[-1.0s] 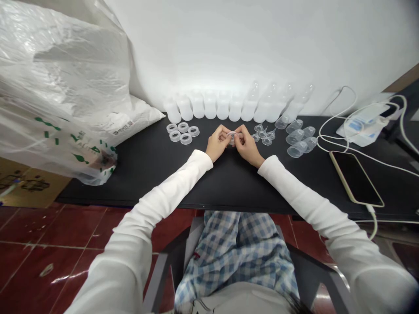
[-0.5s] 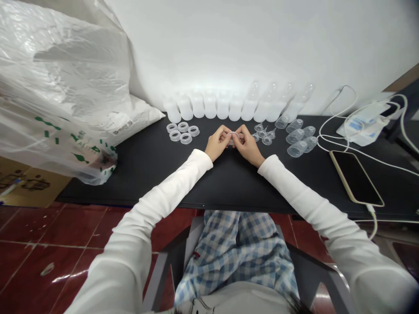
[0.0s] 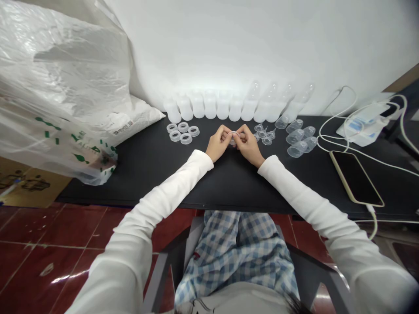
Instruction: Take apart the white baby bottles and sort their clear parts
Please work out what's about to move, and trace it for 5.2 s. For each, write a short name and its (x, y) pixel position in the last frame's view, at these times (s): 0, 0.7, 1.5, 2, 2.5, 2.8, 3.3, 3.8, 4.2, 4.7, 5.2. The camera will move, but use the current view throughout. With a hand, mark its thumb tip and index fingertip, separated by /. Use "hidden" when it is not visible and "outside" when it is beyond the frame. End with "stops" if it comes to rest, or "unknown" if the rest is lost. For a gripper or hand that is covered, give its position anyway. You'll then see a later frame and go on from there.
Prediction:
clear bottle nipple with screw ring: (232, 138) (231, 137) (231, 137) (229, 135) (231, 134) (232, 136) (230, 139) (247, 140) (266, 133) stops
white baby bottle: (235, 107) (235, 107) (235, 107) (235, 107) (235, 107) (235, 107) (235, 107) (235, 107) (237, 110) (240, 112) (242, 115)
left hand: (234, 134)/(231, 136) (234, 136)/(227, 135) (237, 137)/(228, 135) (233, 132)/(224, 132) (230, 130)/(230, 131) (237, 129)/(231, 133) (227, 119)/(232, 140) (227, 129)/(229, 123) (249, 101)/(253, 83) (254, 99)/(252, 83) (248, 119)/(247, 108)
right hand: (231, 133)/(237, 137) (229, 134)/(235, 136) (229, 134)/(237, 138) (237, 128)/(236, 131) (235, 130)/(236, 134) (235, 131)/(239, 133) (229, 137)/(232, 135) (246, 142)/(249, 137) (265, 135)/(270, 131) (263, 135)/(268, 131) (263, 132)/(267, 128)

